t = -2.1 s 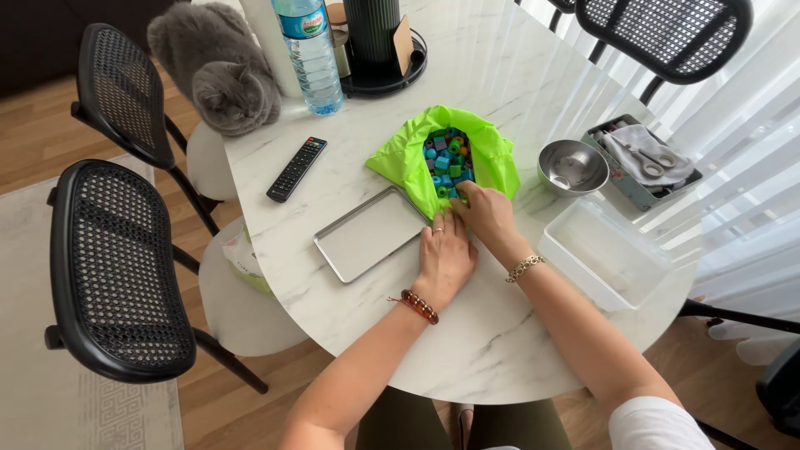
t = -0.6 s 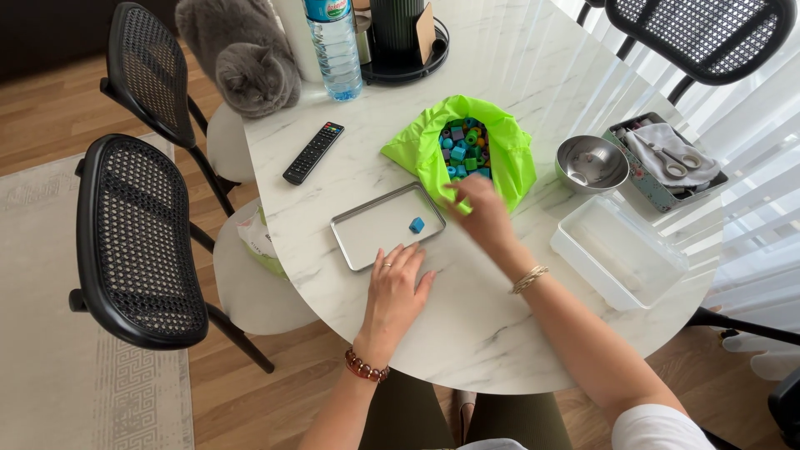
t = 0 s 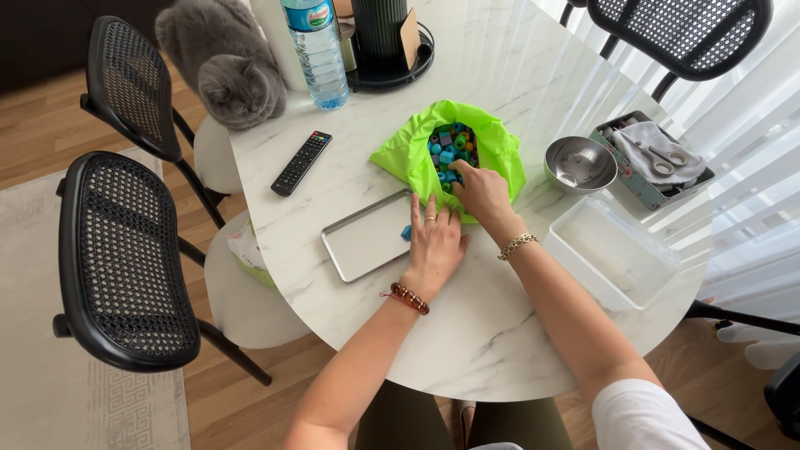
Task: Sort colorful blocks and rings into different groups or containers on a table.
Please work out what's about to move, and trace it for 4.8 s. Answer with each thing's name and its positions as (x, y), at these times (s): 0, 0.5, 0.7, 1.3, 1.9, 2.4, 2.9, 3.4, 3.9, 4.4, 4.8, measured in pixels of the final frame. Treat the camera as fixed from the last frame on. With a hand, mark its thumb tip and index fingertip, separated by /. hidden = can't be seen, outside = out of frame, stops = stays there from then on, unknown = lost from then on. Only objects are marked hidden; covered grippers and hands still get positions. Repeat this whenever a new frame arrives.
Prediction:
blue triangular block: (408, 233) (408, 233) (407, 231) (406, 227) (407, 226) (405, 223) (446, 251) (444, 260) (442, 261) (443, 251) (443, 251)
blue hexagonal bead: hidden hidden (455, 171) (461, 173) (458, 179) (461, 234) (464, 241) stops
left hand: (467, 239)/(456, 210) (468, 242)/(462, 215) (455, 225)/(450, 211) (414, 233)/(404, 222) (405, 225)/(411, 219) (424, 222)/(401, 211) (447, 264)/(453, 242) (455, 266)/(442, 256) (450, 278)/(444, 259) (450, 261)/(445, 249) (451, 257)/(446, 245)
right hand: (460, 184)/(455, 170) (457, 184)/(460, 171) (456, 182)/(463, 165) (446, 180)/(467, 155) (458, 189)/(457, 171) (458, 247)/(466, 232) (465, 256)/(469, 237) stops

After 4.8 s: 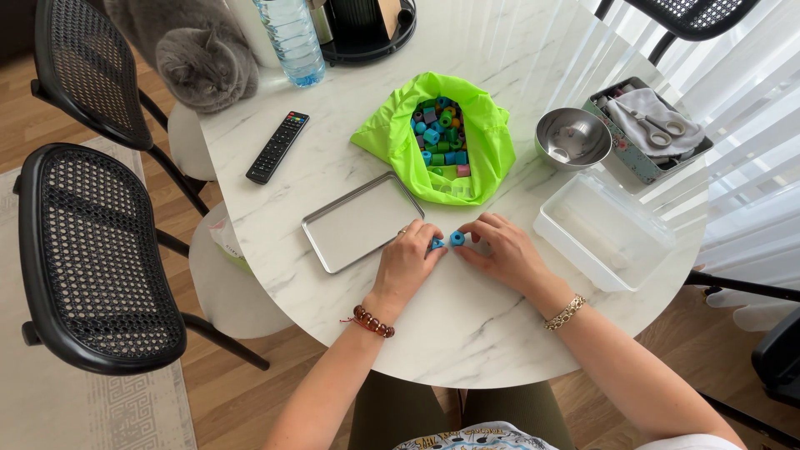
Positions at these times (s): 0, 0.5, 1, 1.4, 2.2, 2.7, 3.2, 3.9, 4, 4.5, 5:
blue triangular block: (436, 244) (430, 243) (430, 243) (429, 240) (426, 242) (423, 245) (417, 247) (407, 248) (406, 248) (406, 248) (422, 253)
pink hexagonal bead: (462, 170) (458, 171) (455, 173) (467, 226) (465, 233) stops
blue cylinder bead: hidden hidden hidden hidden (460, 171) (462, 168) (426, 189) (385, 189) stops
blue triangular block: hidden hidden hidden hidden hidden hidden hidden (446, 167) (446, 167) (444, 161) (460, 222)
left hand: (445, 250)/(439, 237) (448, 246)/(428, 221) (442, 250)/(429, 227) (432, 247)/(432, 231) (432, 250)/(427, 235) (432, 253)/(425, 238) (428, 254)/(424, 238) (428, 254)/(418, 239) (427, 253)/(418, 239) (428, 253)/(417, 239) (446, 245)/(433, 229)
right hand: (459, 250)/(461, 232) (454, 174)/(466, 170) (449, 184)/(458, 169) (468, 225)/(468, 221) (473, 193)/(467, 187) (468, 178)/(469, 165) (425, 201)/(426, 178) (452, 141)/(440, 125) (478, 127)/(470, 113) (453, 171)/(451, 158) (462, 229)/(462, 202)

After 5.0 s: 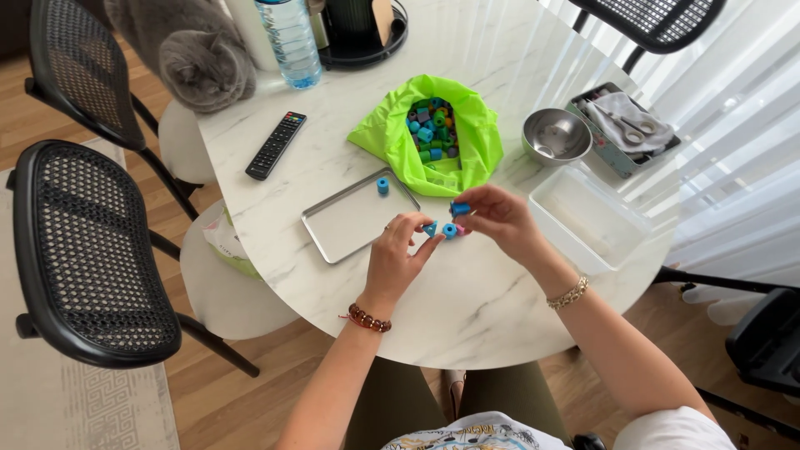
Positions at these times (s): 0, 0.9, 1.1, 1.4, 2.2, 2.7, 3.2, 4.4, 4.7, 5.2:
blue triangular block: (430, 229) (599, 197) (603, 197) (639, 197) (639, 197) (574, 243) (570, 131) (533, 172) stops
blue triangular block: (460, 209) (610, 207) (607, 206) (649, 208) (649, 208) (607, 159) (582, 131) (544, 170) stops
clear plastic box: (588, 219) (588, 219) (588, 219) (588, 219) (579, 247) (574, 247) (574, 247) (594, 242) (599, 237) (599, 237)
steel bowl: (556, 135) (556, 135) (556, 135) (556, 135) (556, 135) (556, 135) (540, 139) (544, 153) stops
left hand: (444, 237)/(432, 222) (544, 205)/(539, 203) (535, 206)/(535, 205) (552, 191)/(556, 173) (528, 260)/(539, 249) (556, 245)/(546, 227) (522, 154)/(515, 152) (442, 159)/(445, 158) (423, 159)/(427, 161) (434, 153)/(439, 154)
right hand: (459, 222)/(458, 197) (575, 223)/(574, 219) (570, 223)/(569, 218) (598, 194)/(592, 164) (584, 295)/(581, 281) (541, 273)/(530, 253) (549, 153)/(550, 134) (630, 252)/(608, 237) (623, 233)/(614, 216) (565, 257)/(559, 243)

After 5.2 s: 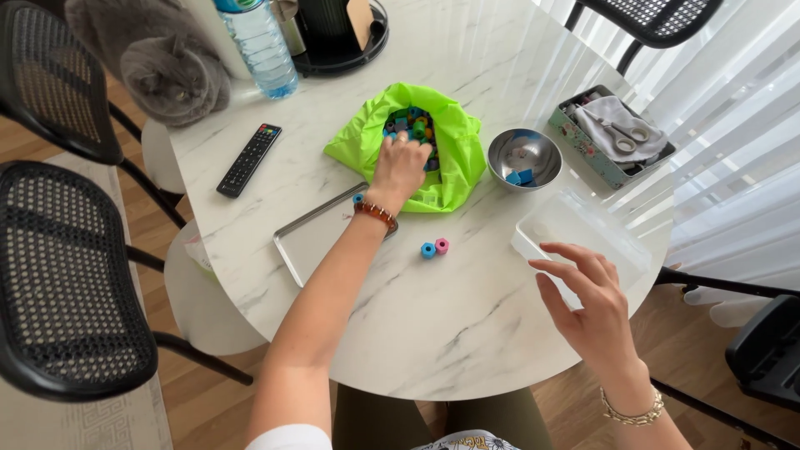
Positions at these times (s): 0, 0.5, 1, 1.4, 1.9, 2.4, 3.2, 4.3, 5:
green cylinder bead: hidden hidden hidden (411, 166) (371, 213) (362, 204) stops
green cylinder bead: hidden hidden hidden hidden hidden hidden (422, 161) (374, 203) (374, 203)
green cylinder bead: hidden hidden hidden hidden hidden hidden hidden (418, 147) (367, 221)
left hand: (412, 158)/(418, 159) (364, 227)/(360, 211) (381, 214)/(374, 187) (413, 215)/(401, 205) (345, 223)/(346, 215) (383, 229)/(382, 219) (376, 229)/(374, 221) (378, 230)/(376, 223) (372, 233)/(368, 225)
right hand: (538, 282)/(532, 267) (493, 299)/(484, 288) (425, 198)/(413, 189) (406, 177)/(405, 166) (364, 230)/(363, 209) (424, 166)/(407, 156) (411, 169)/(415, 154) (438, 153)/(429, 135) (375, 232)/(380, 222)

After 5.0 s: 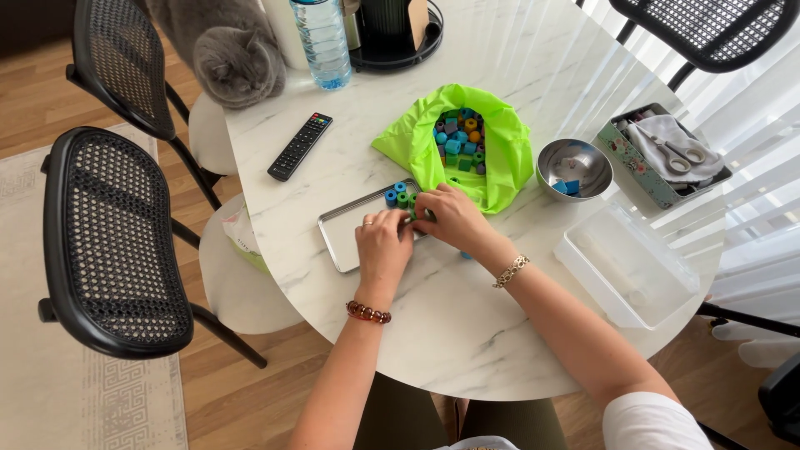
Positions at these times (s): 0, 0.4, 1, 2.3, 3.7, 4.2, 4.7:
green cylinder bead: (410, 216) hidden hidden (439, 194) stops
green hexagonal bead: hidden (474, 162) (476, 167) (509, 203) (518, 225) stops
left hand: (412, 229)/(410, 220) (450, 221)/(454, 206) (462, 210)/(458, 195) (463, 229)/(471, 212) unknown
right hand: (417, 227)/(424, 217) (472, 169)/(476, 154) (471, 179)/(483, 153) (497, 252)/(499, 226) unknown

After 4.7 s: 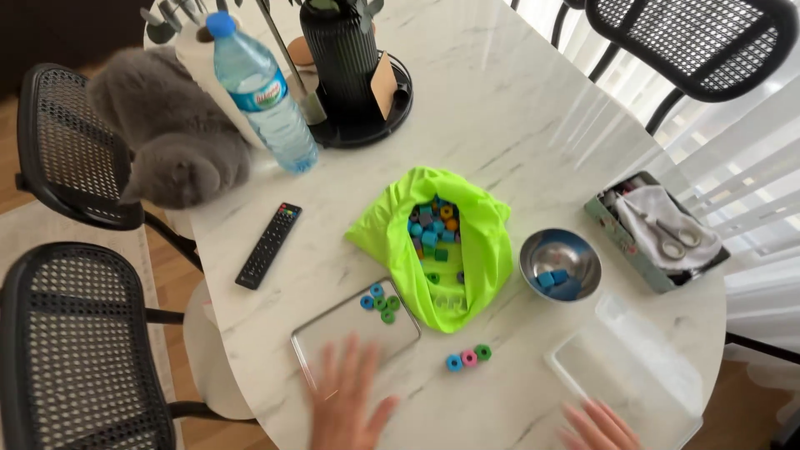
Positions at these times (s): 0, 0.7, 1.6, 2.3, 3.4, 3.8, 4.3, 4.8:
green round bead: (432, 278) (432, 278) (453, 296) (562, 324) (429, 410) stops
clear plastic box: (628, 371) (628, 371) (628, 371) (628, 371) (540, 396) (500, 445) outside outside
left hand: (402, 412)/(376, 362) (449, 308)/(423, 276) (450, 315)/(446, 312) (480, 352)/(462, 316) (499, 373)/(506, 350) (476, 386)/(494, 382) (463, 409)/(481, 404) (434, 294)/(441, 284)
right hand: (550, 442)/(537, 414) (445, 273)/(427, 256) (448, 297)/(453, 280) (551, 335)/(558, 310) outside (555, 411)/(549, 365) (526, 382)/(516, 360) (478, 259)/(484, 253)

